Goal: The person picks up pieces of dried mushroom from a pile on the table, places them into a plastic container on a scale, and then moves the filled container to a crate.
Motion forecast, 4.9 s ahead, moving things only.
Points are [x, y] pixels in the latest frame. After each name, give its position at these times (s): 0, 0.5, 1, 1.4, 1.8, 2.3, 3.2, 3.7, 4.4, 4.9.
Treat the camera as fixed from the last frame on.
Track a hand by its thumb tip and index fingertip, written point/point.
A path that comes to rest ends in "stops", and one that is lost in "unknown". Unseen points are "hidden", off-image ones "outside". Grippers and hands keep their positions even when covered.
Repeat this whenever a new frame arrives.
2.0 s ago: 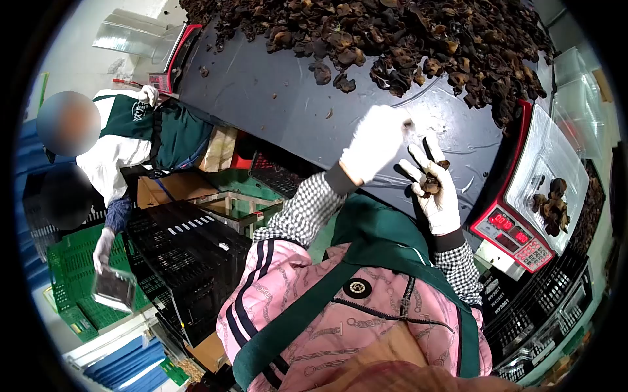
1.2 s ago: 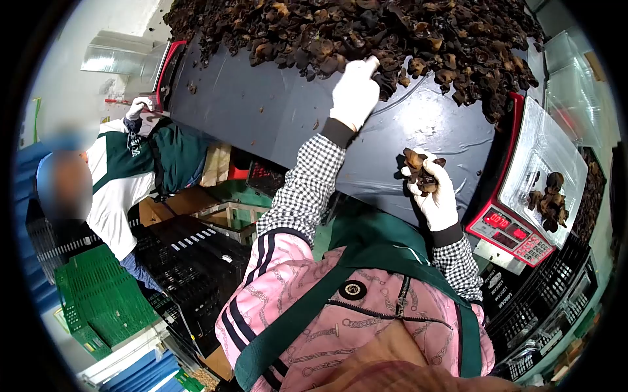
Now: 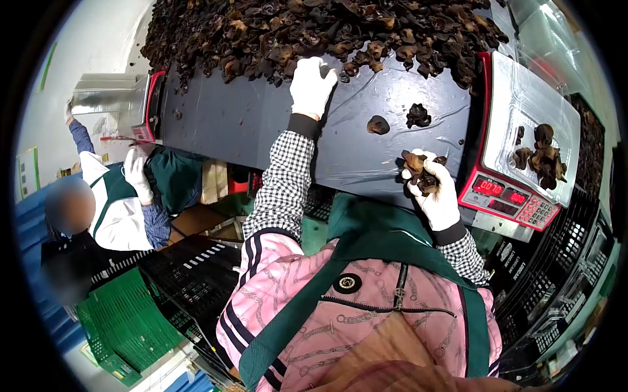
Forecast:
handful of dried mushrooms: [421, 171] [446, 182] [562, 160] [542, 152] [542, 152] [542, 152] hidden hidden hidden hidden
dark crinkled mushroom piece: [418, 116] [418, 116] [418, 116] [416, 117] [414, 117] [440, 114] hidden hidden hidden hidden
left hand: [333, 72]/[322, 66] [392, 123]/[393, 116] [551, 167]/[564, 140] [458, 131]/[471, 110] [413, 119]/[421, 110] [449, 123]/[455, 106] [509, 115]/[522, 101] [415, 97]/[428, 84] [415, 154]/[422, 129] [414, 159]/[416, 144]
right hand: [429, 161]/[419, 154] [465, 173]/[449, 160] [559, 152]/[572, 136] [534, 175]/[561, 127] [571, 159]/[581, 141] [571, 186]/[578, 171] [561, 155]/[563, 139] [498, 197]/[496, 184] [426, 159]/[430, 139] [429, 166]/[434, 149]

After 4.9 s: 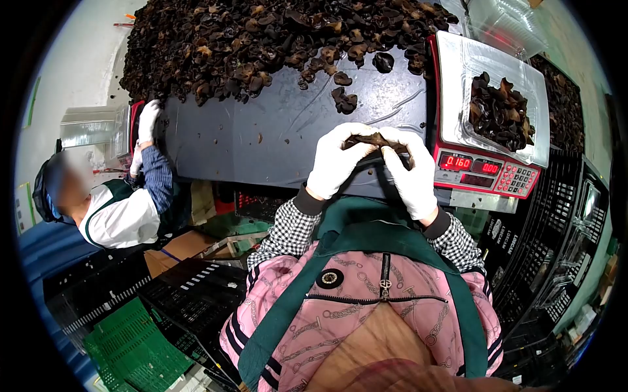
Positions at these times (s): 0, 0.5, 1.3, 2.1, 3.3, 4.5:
large dried mushroom piece: [377, 142] [380, 150] [374, 149] [396, 168] hidden hidden
left hand: [372, 146]/[370, 132] [370, 151]/[375, 143] [369, 153]/[369, 139] [382, 128]/[388, 119] [479, 82]/[485, 65] [365, 57]/[357, 45]
right hand: [385, 150]/[387, 133] [382, 157]/[382, 150] [382, 148]/[382, 146] [400, 160]/[398, 148] [543, 126]/[545, 116] [383, 301]/[386, 278]

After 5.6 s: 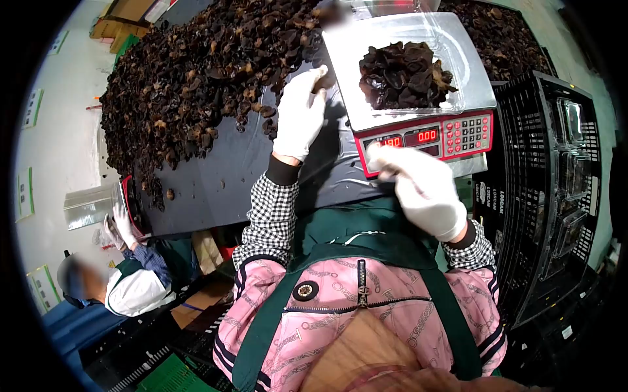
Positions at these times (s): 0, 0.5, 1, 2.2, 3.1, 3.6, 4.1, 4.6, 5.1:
clear plastic clamshell container: [406, 74] [406, 74] [406, 74] [406, 74] [411, 76] [406, 75] [409, 76] [585, 175] [569, 257]
left hand: [322, 88]/[324, 70] [385, 87]/[392, 59] [385, 59]/[384, 47] [316, 109]/[313, 96] [365, 107]/[376, 86] [368, 104]/[371, 91] [366, 116]/[369, 100] [385, 175]/[386, 131] [331, 142]/[334, 123]
right hand: [405, 174]/[379, 155] [427, 91]/[422, 59] [441, 79]/[441, 55] [463, 80]/[463, 63] [470, 95]/[457, 101] [461, 102]/[453, 92] [465, 115]/[446, 111] [595, 212]/[593, 205] [579, 261]/[579, 269]

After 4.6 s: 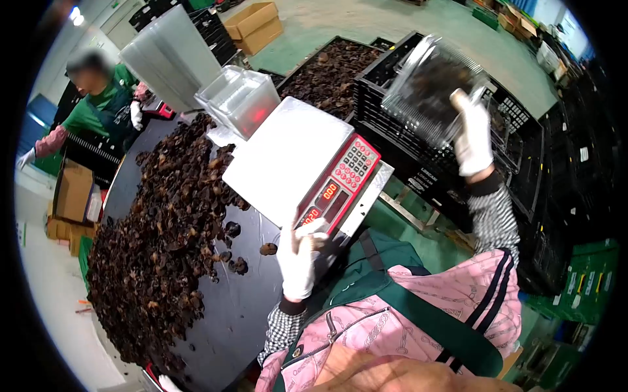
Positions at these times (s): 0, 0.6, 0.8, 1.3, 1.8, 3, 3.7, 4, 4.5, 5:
clear plastic clamshell container: [435, 88] [516, 133] hidden hidden hidden hidden hidden hidden hidden hidden
clear plastic clamshell container: hidden hidden hidden hidden [228, 111] [257, 171] [265, 173] stops
left hand: [310, 234]/[292, 209] [270, 242]/[265, 230] [275, 248]/[274, 234] [266, 252]/[265, 240] [254, 283]/[250, 272] [209, 271]/[204, 269] [222, 252]/[216, 249] [234, 233]/[232, 228] [220, 256]/[216, 254] [247, 271]/[238, 264]
right hand: [456, 94]/[454, 92] [521, 124]/[529, 127] [514, 124]/[511, 130] [461, 58]/[466, 46] [264, 99]/[247, 91] [288, 164]/[274, 165] [281, 274]/[271, 274] [275, 256]/[270, 265] [281, 268]/[274, 273] [282, 267]/[269, 268]

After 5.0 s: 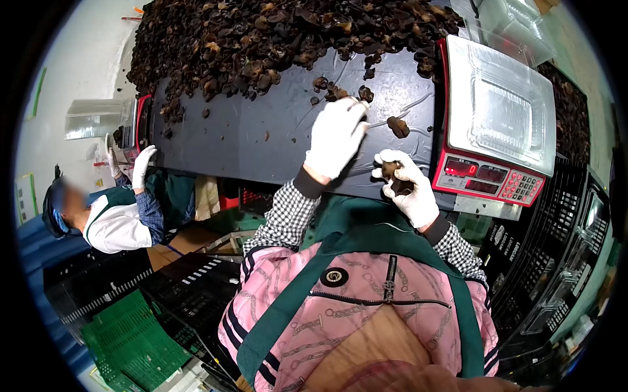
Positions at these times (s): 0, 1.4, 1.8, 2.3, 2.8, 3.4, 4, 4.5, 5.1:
handful of dried mushrooms: [396, 177] [399, 185] [396, 185] [396, 183] [395, 182] [522, 146] [510, 120] stops
left hand: [364, 127]/[367, 111] [383, 133]/[385, 119] [352, 124]/[355, 109] [327, 95]/[321, 96] [337, 85]/[336, 74] [366, 96]/[363, 90] [485, 110]/[492, 93] [392, 105]/[403, 95] [422, 82]/[424, 68]
right hand: [400, 169]/[386, 150] [399, 169]/[388, 161] [396, 169]/[385, 161] [392, 169]/[381, 160] [391, 167]/[380, 159] [533, 132]/[528, 116] [558, 115]/[549, 99] [428, 129]/[400, 123] [406, 160]/[392, 157]

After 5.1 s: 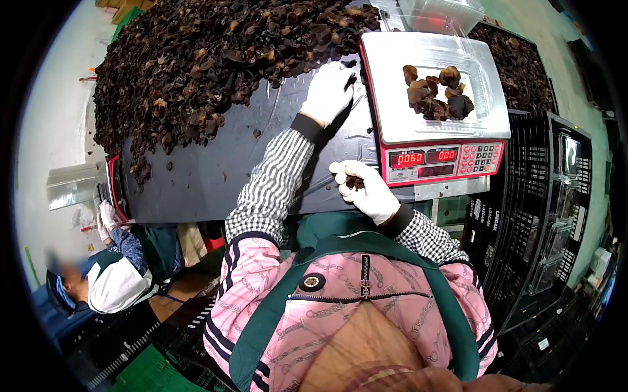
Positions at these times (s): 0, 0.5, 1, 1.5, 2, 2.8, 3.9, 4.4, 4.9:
small handful of dried mushrooms: [354, 182] [355, 190] [353, 180] [348, 184] [493, 114] [451, 107] [451, 107] hidden hidden
small dried mushroom piece: hidden hidden hidden hidden hidden [298, 123] [342, 174] [504, 133] hidden
left hand: [351, 88]/[351, 73] [292, 120]/[289, 112] [342, 126]/[345, 113] [329, 156]/[333, 146] [444, 116]/[460, 111] [298, 132]/[303, 119] [321, 163]/[326, 149] [451, 121]/[455, 115] [448, 96]/[452, 96]
right hand: [349, 168]/[335, 169] [344, 182]/[333, 164] [353, 161]/[340, 163] [344, 169]/[330, 158] [518, 93]/[490, 86] [489, 102]/[481, 78] [358, 165]/[337, 166] [505, 120]/[490, 111] [493, 78]/[485, 67]

